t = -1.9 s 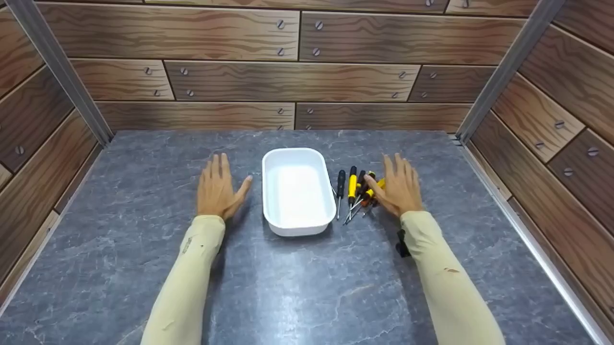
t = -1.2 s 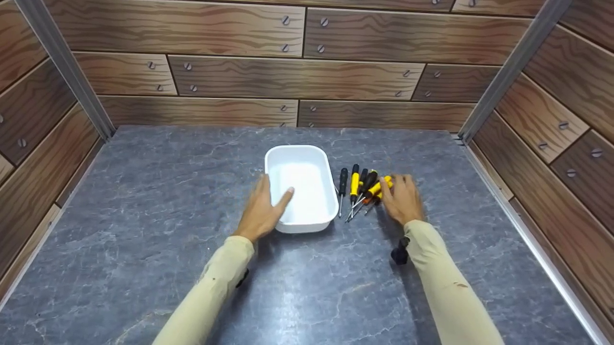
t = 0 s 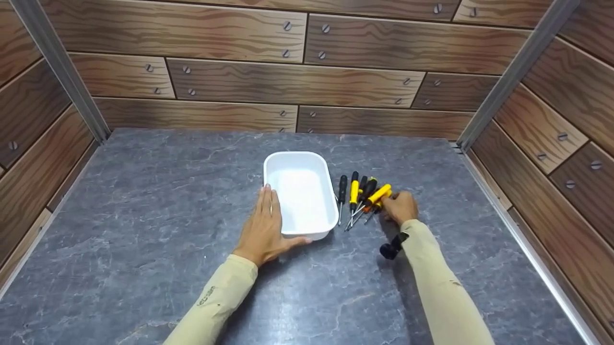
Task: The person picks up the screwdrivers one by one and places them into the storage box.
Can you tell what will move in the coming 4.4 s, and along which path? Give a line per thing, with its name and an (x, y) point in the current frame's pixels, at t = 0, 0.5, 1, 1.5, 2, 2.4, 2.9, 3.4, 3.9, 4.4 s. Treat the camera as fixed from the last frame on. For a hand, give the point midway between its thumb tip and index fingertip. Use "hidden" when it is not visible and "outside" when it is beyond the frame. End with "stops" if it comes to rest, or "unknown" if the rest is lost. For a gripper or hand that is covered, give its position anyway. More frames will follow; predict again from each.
yellow-handled screwdriver: (376, 206) (378, 209) (379, 211) (392, 208) (377, 178) (326, 172) (293, 187) (283, 193) (276, 190) (275, 189)
right hand: (391, 206) (389, 203) (388, 203) (402, 200) (387, 173) (336, 166) (302, 180) (291, 191) (286, 195) (287, 197)

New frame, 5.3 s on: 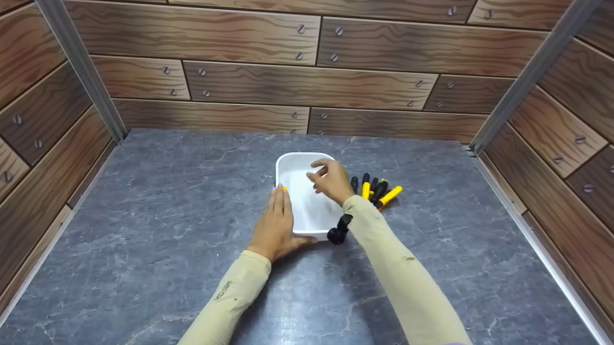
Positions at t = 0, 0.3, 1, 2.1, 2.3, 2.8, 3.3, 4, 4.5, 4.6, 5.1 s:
yellow-handled screwdriver: (384, 200) (384, 200) (384, 200) (387, 200) (390, 198) (390, 182) (366, 167) (313, 179) (298, 195) (297, 199) (292, 197)
right hand: (317, 176) (341, 165) (402, 182) (401, 195) (408, 189) (407, 173) (380, 157) (325, 169) (311, 188) (309, 191) (303, 197)

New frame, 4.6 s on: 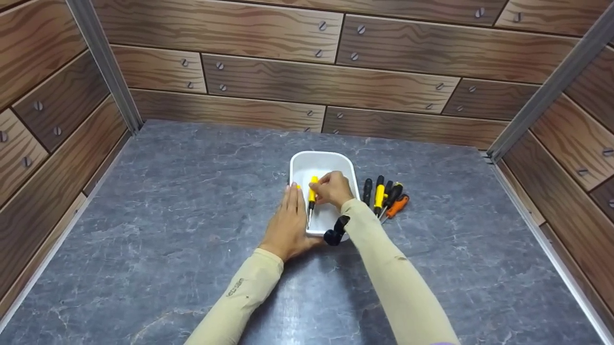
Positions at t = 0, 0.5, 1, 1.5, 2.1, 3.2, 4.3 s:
right hand: (322, 191) (316, 196) (315, 196) (317, 196) (364, 159) (414, 199) (407, 202)

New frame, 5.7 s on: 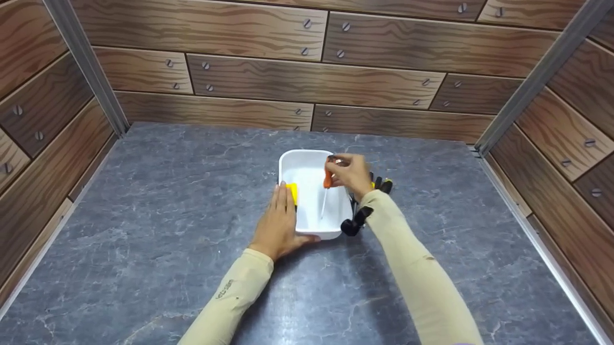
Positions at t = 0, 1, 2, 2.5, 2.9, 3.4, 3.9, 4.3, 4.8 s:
orange-handled screwdriver: (327, 183) (301, 201) stops
right hand: (335, 169) (310, 188) (314, 187) (342, 160) (382, 162) (399, 183) (395, 191) stops

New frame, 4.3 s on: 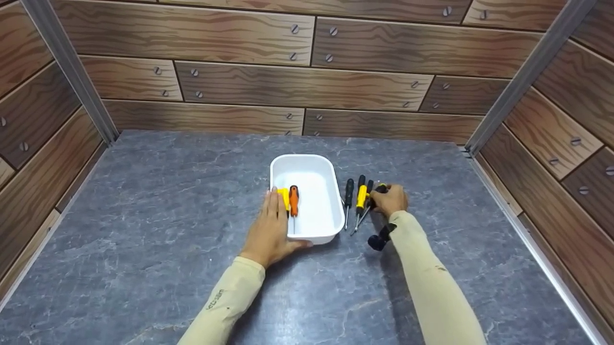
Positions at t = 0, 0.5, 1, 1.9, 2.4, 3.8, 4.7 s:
black screwdriver with yellow cap: (373, 202) (374, 203) (379, 205) (365, 176) (325, 176) (304, 197) (303, 200)
right hand: (386, 196) (387, 194) (393, 195) (380, 166) (341, 162) (313, 193) (315, 189)

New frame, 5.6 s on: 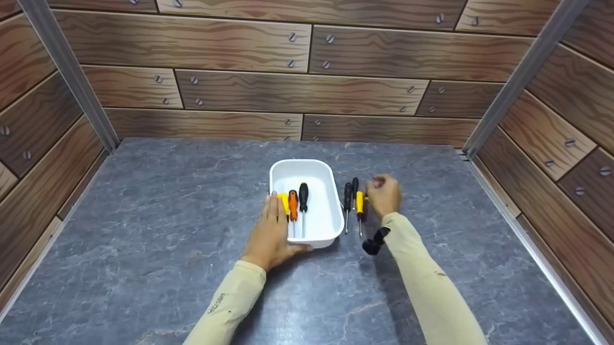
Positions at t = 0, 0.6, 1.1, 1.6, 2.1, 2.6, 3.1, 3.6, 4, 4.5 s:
slim black and yellow screwdriver: (366, 198) (368, 195) (372, 201) (374, 187) (348, 173) (315, 187) (310, 201) (312, 206) stops
right hand: (377, 184) (377, 196) (378, 201) (383, 188) (357, 174) (324, 184) (320, 197) (322, 205) (320, 206) (323, 188)

